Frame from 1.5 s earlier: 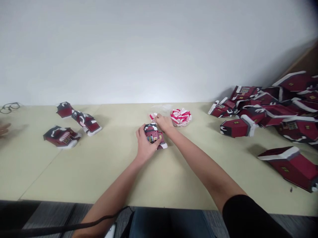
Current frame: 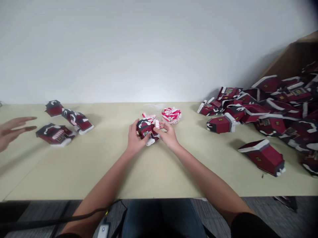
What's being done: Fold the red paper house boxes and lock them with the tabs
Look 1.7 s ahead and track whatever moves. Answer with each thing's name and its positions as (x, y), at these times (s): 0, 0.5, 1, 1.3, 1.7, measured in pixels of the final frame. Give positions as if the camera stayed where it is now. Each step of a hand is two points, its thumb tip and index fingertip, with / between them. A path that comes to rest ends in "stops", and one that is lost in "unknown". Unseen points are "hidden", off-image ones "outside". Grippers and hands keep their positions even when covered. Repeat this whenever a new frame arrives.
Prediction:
red and white striped tab: (157, 124) (155, 131) stops
left hand: (149, 135)/(139, 120) (153, 135)/(144, 122) stops
right hand: (154, 127)/(157, 123) (151, 134)/(153, 129) stops

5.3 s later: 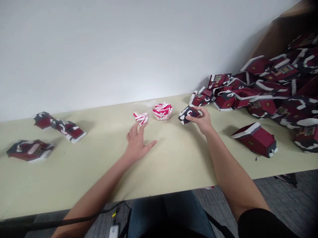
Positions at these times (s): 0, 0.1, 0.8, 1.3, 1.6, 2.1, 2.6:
red paper house box: (189, 115) (181, 119) (137, 139) (131, 135) (132, 134) (137, 134) (139, 133)
red and white striped tab: hidden hidden hidden (141, 118) (145, 116) (148, 133) (143, 137)
left hand: (156, 141)/(147, 123) (162, 145)/(155, 128) (143, 141)/(134, 130) (137, 133)/(123, 122) (138, 133)/(124, 122) (145, 140)/(131, 121) (146, 141)/(133, 121)

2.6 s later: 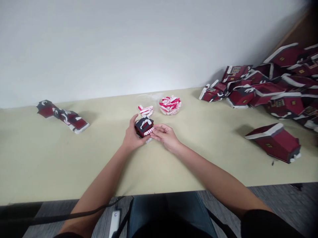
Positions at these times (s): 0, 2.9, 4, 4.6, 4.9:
red paper house box: (144, 128) (16, 152) (16, 152) hidden hidden
red paper house box: (275, 141) (212, 133) (116, 121) (131, 125) (136, 125)
red and white striped tab: hidden hidden (144, 116) (144, 123) (146, 123)
right hand: (151, 130)/(154, 127) (212, 142)/(228, 122) (146, 120)/(145, 118) (142, 128)/(144, 124) (143, 129)/(146, 125)

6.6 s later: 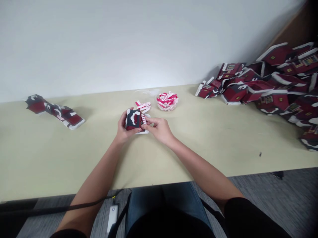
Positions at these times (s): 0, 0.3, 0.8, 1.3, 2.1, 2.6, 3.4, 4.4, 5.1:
red paper house box: (135, 121) (136, 121) (135, 120) (134, 120) (135, 120) (136, 121) (137, 122) (142, 126) (58, 152)
red paper house box: (234, 94) (234, 94) (234, 94) (234, 94) (234, 94) (234, 94) (234, 94) (240, 86) (229, 94)
left hand: (141, 131)/(133, 109) (142, 132)/(133, 108) (141, 130)/(131, 107) (138, 129)/(131, 105) (138, 129)/(131, 106) (140, 132)/(131, 106) (143, 131)/(132, 107) (145, 133)/(129, 109) (69, 149)/(42, 144)
right hand: (141, 126)/(140, 122) (141, 126)/(143, 128) (142, 124)/(140, 116) (141, 127)/(140, 112) (142, 130)/(139, 114) (143, 129)/(140, 115) (142, 130)/(141, 119) (223, 94)/(231, 87) (229, 96)/(240, 87)

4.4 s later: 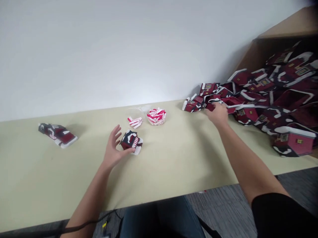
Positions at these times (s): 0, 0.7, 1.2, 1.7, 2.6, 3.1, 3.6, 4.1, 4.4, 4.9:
red paper house box: (131, 142) (47, 173) (8, 163) outside outside hidden hidden hidden hidden hidden
red paper house box: (215, 103) (210, 109) (199, 119) (128, 149) (111, 147) (117, 143) (121, 147) (126, 150) stops
red and white striped tab: hidden hidden hidden hidden (137, 123) (146, 136) (143, 135) (136, 140) stops
left hand: (136, 148)/(121, 126) (59, 169)/(32, 165) (23, 154)/outside (114, 143)/(101, 120) (123, 146)/(122, 133) (131, 141)/(119, 131) (121, 139)/(126, 134) (127, 140)/(134, 138) stops
right hand: (205, 109)/(210, 103) (211, 110)/(218, 102) (199, 119)/(205, 111) (143, 146)/(140, 135) (135, 124)/(136, 125) (144, 134)/(144, 131) (140, 144)/(141, 130) (140, 142)/(132, 138) stops

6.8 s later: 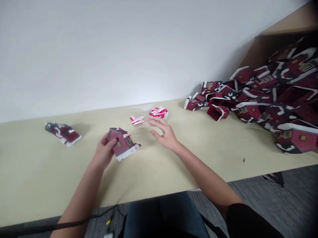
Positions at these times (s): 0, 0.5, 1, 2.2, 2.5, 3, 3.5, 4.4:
red paper house box: (123, 143) (78, 153) (25, 165) stops
red paper house box: (218, 112) (217, 111) (197, 124) (123, 144) (120, 135) (122, 136) (132, 135) (139, 136)
red and white striped tab: hidden hidden hidden (133, 121) (136, 121) (141, 122) (147, 122) (153, 128)
right hand: (153, 129)/(148, 123) (217, 114)/(224, 111) (200, 128)/(200, 125) (136, 123)/(136, 122) (134, 122)/(134, 122) unknown

